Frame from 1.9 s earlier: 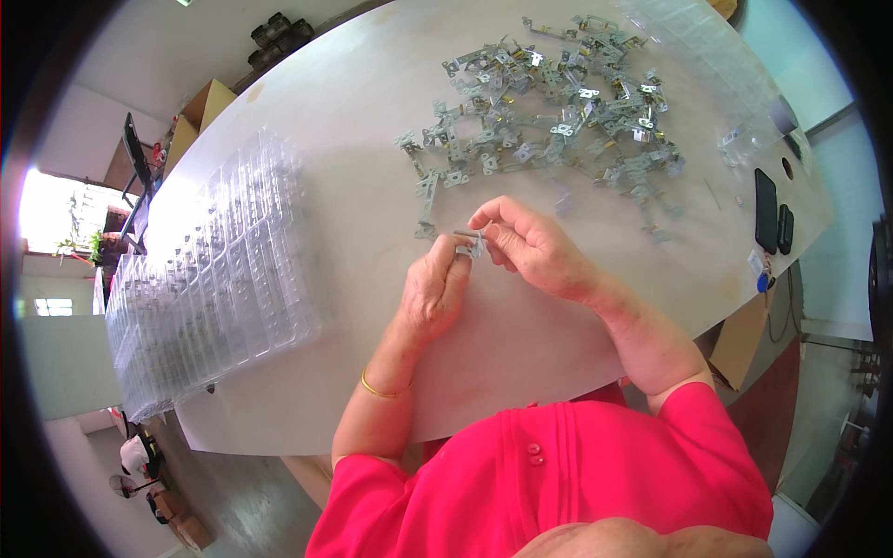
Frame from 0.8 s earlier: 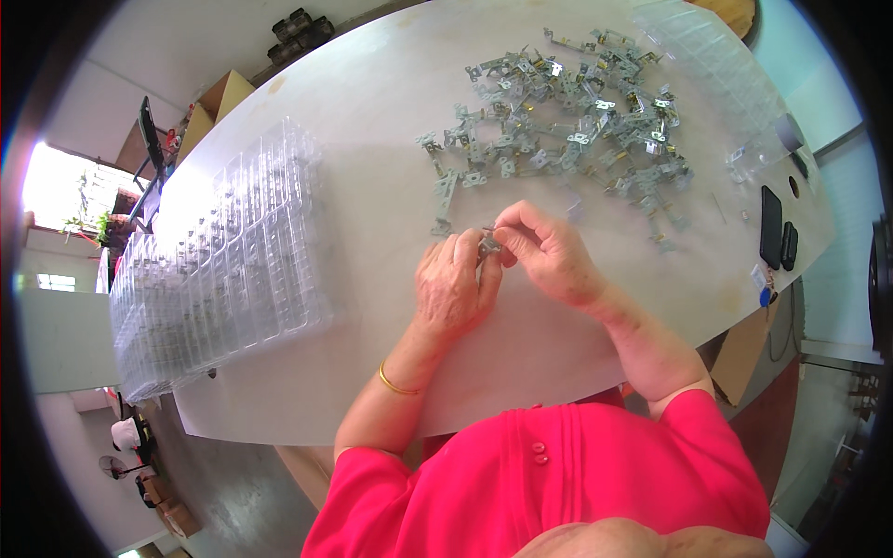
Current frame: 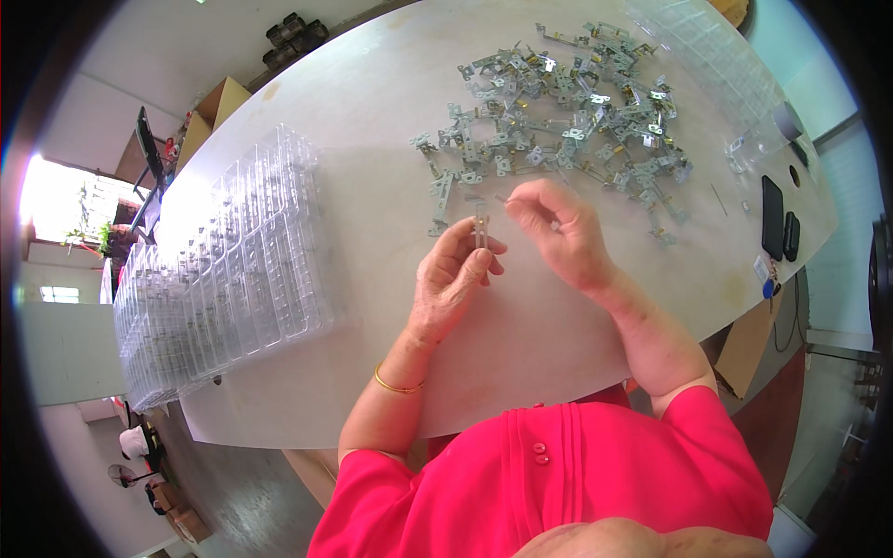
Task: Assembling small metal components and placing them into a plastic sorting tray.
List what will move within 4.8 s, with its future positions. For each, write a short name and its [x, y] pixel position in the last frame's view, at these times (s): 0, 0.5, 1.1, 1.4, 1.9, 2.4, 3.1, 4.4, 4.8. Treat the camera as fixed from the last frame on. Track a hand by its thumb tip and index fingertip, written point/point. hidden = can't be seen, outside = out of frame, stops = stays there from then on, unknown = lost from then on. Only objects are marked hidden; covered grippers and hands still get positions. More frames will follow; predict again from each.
thin metal pin: [504, 199] [483, 243] [482, 232] [476, 245] [472, 250] [472, 249] [482, 235] [478, 241] [483, 219]
grey metal bracket: [480, 234] [477, 235] [397, 198] [395, 206] [400, 217] [393, 219] [388, 222] hidden hidden
left hand: [488, 253]/[488, 222] [488, 256]/[470, 214] [407, 218]/[403, 206] [398, 222]/[393, 215] [407, 227]/[398, 218] [401, 229]/[387, 221] [391, 233]/[386, 229] [245, 191]/[232, 191] [436, 202]/[412, 200]
right hand: [516, 206]/[519, 206] [500, 242]/[499, 238] [495, 235]/[501, 232] [487, 247]/[495, 245] [486, 252]/[492, 249] [486, 252]/[491, 247] [493, 238]/[496, 235] [494, 244]/[498, 241] [493, 227]/[497, 227]

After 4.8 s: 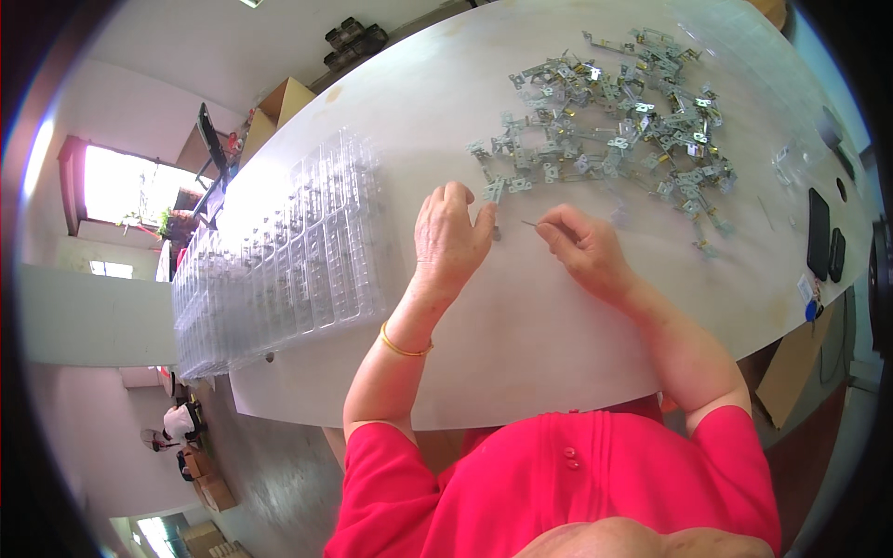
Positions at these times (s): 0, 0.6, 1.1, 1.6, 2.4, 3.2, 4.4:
thin metal pin: [532, 223] [537, 213] [552, 198] [541, 219] [539, 223] [552, 205] [534, 224]
grey metal bracket: [494, 209] [488, 199] [527, 238] [526, 234] [525, 234] [520, 236] [536, 238]
left hand: [488, 205]/[467, 203] [489, 207]/[476, 203] [524, 235]/[522, 215] [518, 231]/[526, 243] [520, 239]/[514, 245] [518, 236]/[518, 245] [527, 247]/[521, 251]
right hand: [541, 231]/[545, 231] [546, 219]/[548, 224] [561, 207]/[559, 207] [550, 226]/[547, 225] [551, 229]/[551, 222] [558, 217]/[560, 218] [553, 227]/[543, 231]

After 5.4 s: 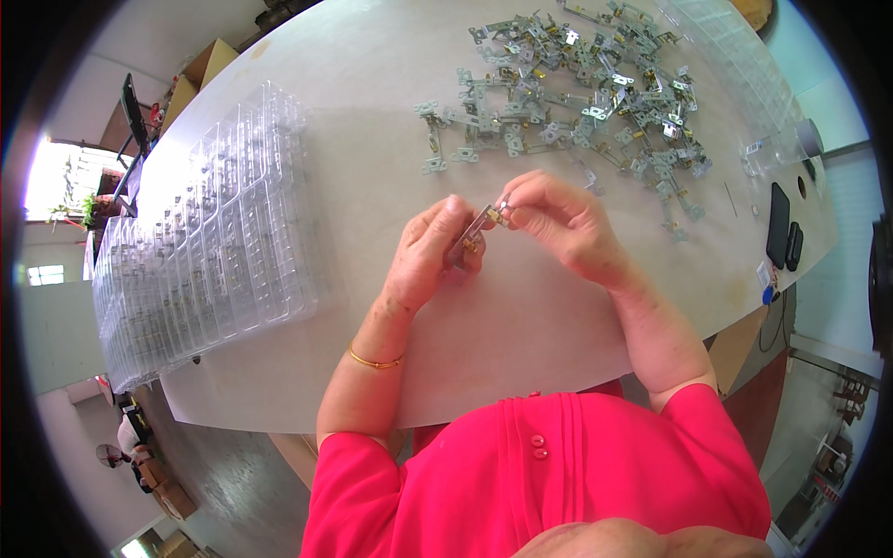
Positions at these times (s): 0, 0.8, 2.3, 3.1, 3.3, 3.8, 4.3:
thin metal pin: [505, 208] [499, 194] [487, 214] [493, 197] [494, 198] [492, 206] [501, 188]
left hand: [465, 206]/[481, 224] [456, 206]/[472, 189] [483, 223]/[477, 216] [456, 202]/[469, 205] [464, 205]/[473, 206] [491, 229]/[482, 216] [497, 234]/[485, 221]
right hand: [516, 215]/[511, 210] [510, 202]/[506, 200] [498, 219]/[501, 211] [503, 205]/[506, 210] [503, 205]/[508, 209] [516, 207]/[502, 206] [511, 196]/[505, 195]

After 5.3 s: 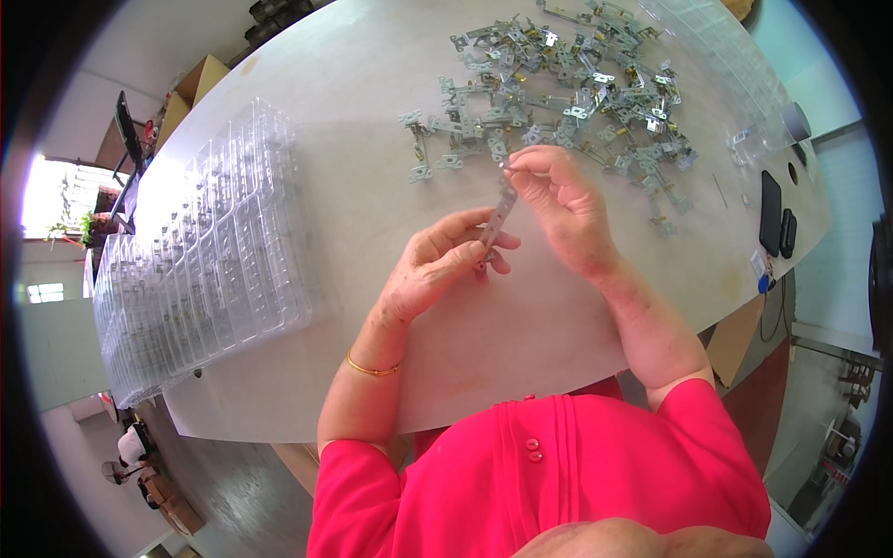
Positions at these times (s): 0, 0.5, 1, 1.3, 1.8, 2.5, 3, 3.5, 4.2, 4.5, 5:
thin metal pin: [505, 166] [483, 206] [477, 221] [500, 178] [503, 163] [503, 171] [487, 191] [486, 196] [474, 213] [464, 222] [463, 221]
grey metal bracket: [497, 220] [471, 201] [474, 206] [482, 203] [496, 200] [351, 220] [231, 277] [241, 274] hidden hidden hidden
grey metal bracket: [419, 146] [419, 146] [419, 146] [419, 146] [419, 146] [419, 146] [419, 146] [419, 146] [419, 146] [416, 144] [382, 195]
left hand: [484, 243]/[497, 214] [472, 230]/[460, 183] [476, 235]/[461, 184] [473, 239]/[468, 193] [486, 230]/[479, 199] [353, 255]/[343, 247] [228, 282]/[230, 289] [242, 276]/[240, 281] [386, 216]/[374, 211] [430, 183]/[425, 161] [367, 212]/[373, 210]
right hand: [518, 177]/[515, 170] [498, 214]/[502, 211] [488, 224]/[493, 223] [508, 187]/[507, 183] [512, 172]/[503, 173] [516, 181]/[507, 179] [499, 199]/[493, 200] [496, 202]/[493, 204] [484, 219]/[480, 221] [476, 226]/[473, 229] [474, 228]/[473, 231]

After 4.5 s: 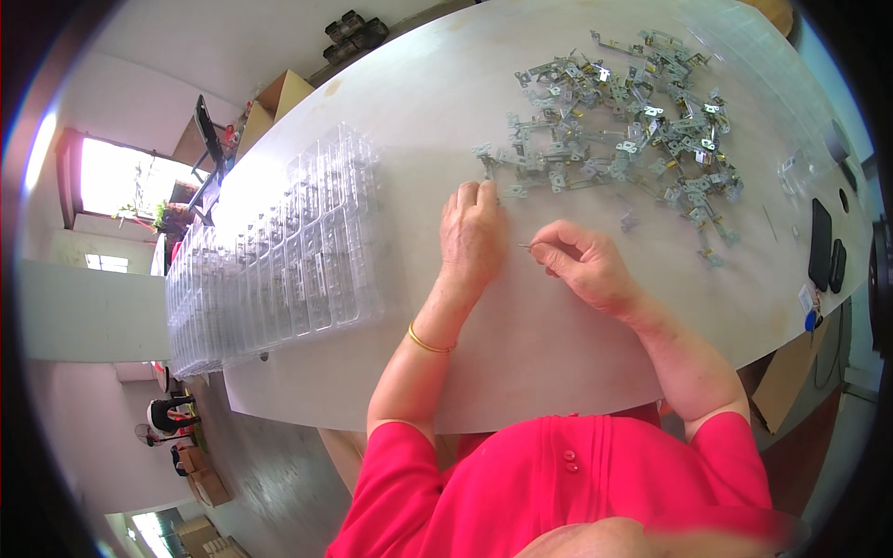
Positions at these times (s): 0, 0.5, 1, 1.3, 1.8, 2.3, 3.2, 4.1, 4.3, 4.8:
thin metal pin: [526, 246] [526, 245] [529, 242] [530, 232] [532, 237] [533, 237] [544, 231] [533, 236] [529, 235] [550, 225]
grey metal bracket: [487, 173] [455, 217] [457, 221] [464, 220] [515, 251] [512, 246] [539, 266] [514, 247] [530, 251] [542, 273]
left hand: [499, 209]/[495, 189] [442, 230]/[447, 229] [463, 219]/[442, 204] [465, 221]/[454, 212] [509, 241]/[517, 245] [508, 243]/[512, 237] [544, 271]/[540, 257] [512, 248]/[512, 239] [524, 256]/[523, 243] [543, 277]/[538, 270]
right hand: [537, 250]/[534, 253] [534, 252]/[534, 255] [537, 248]/[535, 251] [541, 240]/[536, 242] [546, 245]/[540, 245] [549, 246]/[544, 241] [551, 235]/[551, 233] [545, 242]/[542, 239] [549, 243]/[537, 246] [554, 234]/[552, 240]

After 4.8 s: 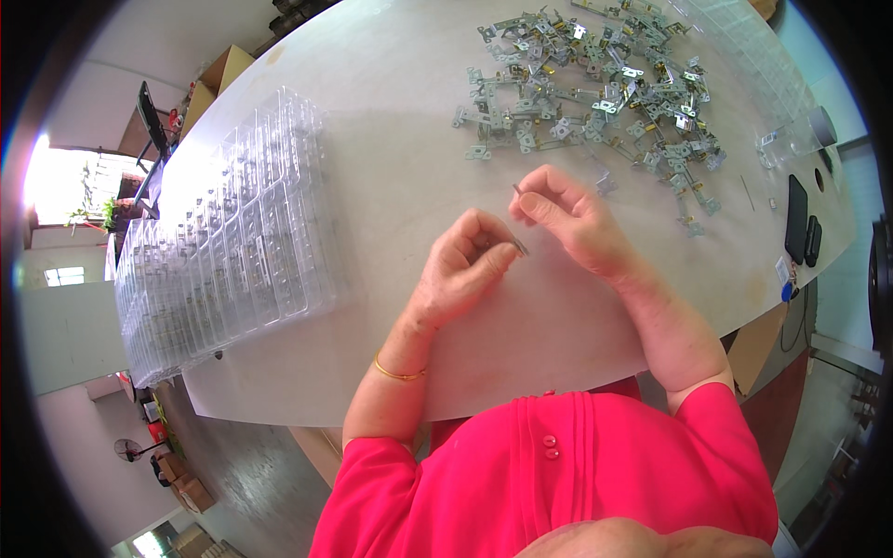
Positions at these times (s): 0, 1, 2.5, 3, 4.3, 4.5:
thin metal pin: [518, 190] [517, 182] [518, 179] [497, 201] [501, 209] [511, 194]
grey metal bracket: [511, 243] [464, 218] [493, 221] [474, 215] [487, 232] [492, 227]
left hand: [511, 247]/[505, 239] [445, 203]/[472, 194] [496, 228]/[491, 227] [465, 211]/[483, 223] [493, 231]/[486, 231] [492, 237]/[490, 214]
right hand: [523, 200]/[520, 206] [524, 189]/[521, 185] [525, 196]/[526, 194] [508, 210]/[511, 215] [511, 209]/[507, 216] [521, 196]/[518, 203]

